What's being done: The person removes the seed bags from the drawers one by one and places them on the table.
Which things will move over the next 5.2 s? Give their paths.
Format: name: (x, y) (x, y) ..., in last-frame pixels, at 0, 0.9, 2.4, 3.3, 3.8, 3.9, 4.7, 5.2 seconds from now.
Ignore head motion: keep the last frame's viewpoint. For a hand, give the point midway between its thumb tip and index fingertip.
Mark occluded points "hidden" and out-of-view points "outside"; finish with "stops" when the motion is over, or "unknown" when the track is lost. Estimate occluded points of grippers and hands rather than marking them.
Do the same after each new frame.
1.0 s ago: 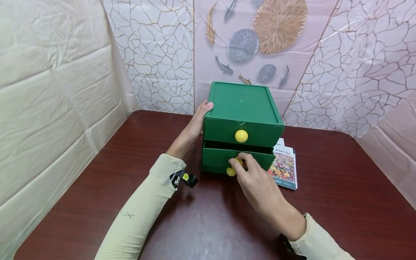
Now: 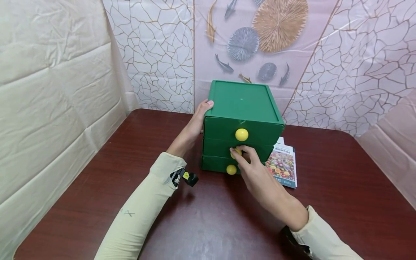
shallow green drawer with yellow knob: (230, 165) (230, 165) (231, 165) (231, 166) (232, 170) (231, 171) (233, 182) (233, 186)
right hand: (239, 158) (243, 156) (234, 172) (236, 173) (239, 180) (239, 181) (239, 193) (237, 201)

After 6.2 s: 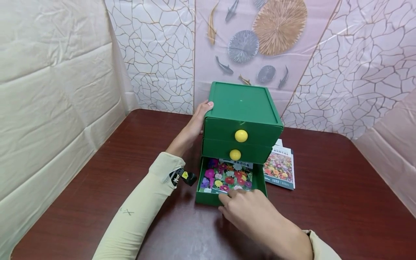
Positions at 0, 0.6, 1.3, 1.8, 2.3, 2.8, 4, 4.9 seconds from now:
seed bag with multicolored flowers: (233, 178) (227, 179) (229, 180) (231, 179) (232, 176) (231, 179) (235, 174) (239, 170)
right hand: (227, 205) (229, 184) (233, 186) (235, 184) (236, 184) (233, 185) (239, 183) (257, 173)

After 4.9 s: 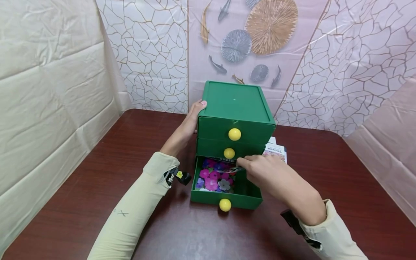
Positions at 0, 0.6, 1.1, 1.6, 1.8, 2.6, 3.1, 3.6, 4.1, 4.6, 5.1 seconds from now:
seed bag with multicolored flowers: (233, 168) (239, 174) (251, 169) (268, 165) (275, 165) (286, 150) (277, 149) (273, 150) (271, 160) (271, 160) (276, 157)
right hand: (250, 171) (260, 172) (276, 168) (289, 163) (295, 162) (299, 142) (287, 144) (277, 163) (270, 172) (272, 166) (272, 162)

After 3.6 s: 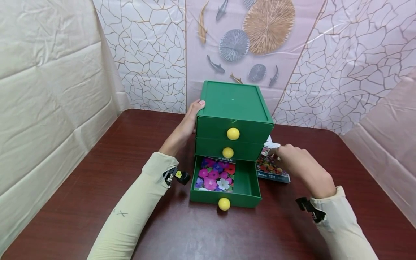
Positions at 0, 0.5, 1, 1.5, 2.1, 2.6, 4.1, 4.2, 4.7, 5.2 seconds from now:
seed bag with multicolored flowers: (271, 149) (269, 159) (269, 159) (279, 157) stops
seed bag with pink and purple flowers: (216, 175) (216, 175) (216, 175) (216, 175) (216, 175) (215, 175) (228, 173) (229, 171) (233, 167) (239, 165)
right hand: (275, 162) (268, 171) (271, 165) (271, 161) (245, 177) (226, 185) (232, 180) (234, 178) (242, 172) (260, 171)

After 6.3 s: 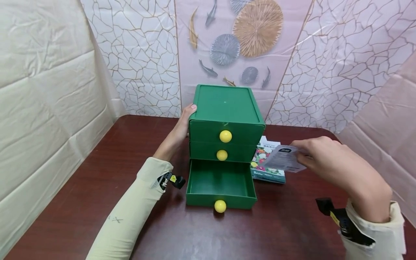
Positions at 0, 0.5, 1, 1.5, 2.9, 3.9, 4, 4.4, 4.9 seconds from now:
shallow green drawer with yellow knob: (221, 192) (221, 192) (221, 192) (221, 192) (221, 192) (221, 191) (221, 191) (221, 186) (221, 177)
seed bag with pink and purple flowers: (283, 158) (270, 145) (266, 155) (265, 157) stops
right hand: (297, 157) (276, 149) (267, 164) (264, 167) (246, 178) (219, 211) (220, 209) (224, 201) (224, 188)

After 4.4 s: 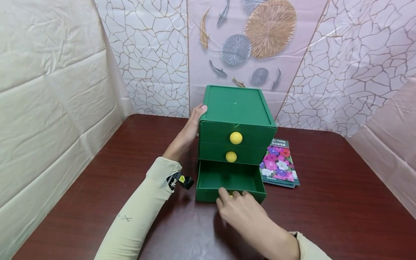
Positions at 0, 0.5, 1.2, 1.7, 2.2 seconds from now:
shallow green drawer with yellow knob: (230, 188) (230, 178) (228, 171) (228, 169) (228, 168)
right hand: (233, 204) (233, 190) (233, 180) (229, 176) (227, 178)

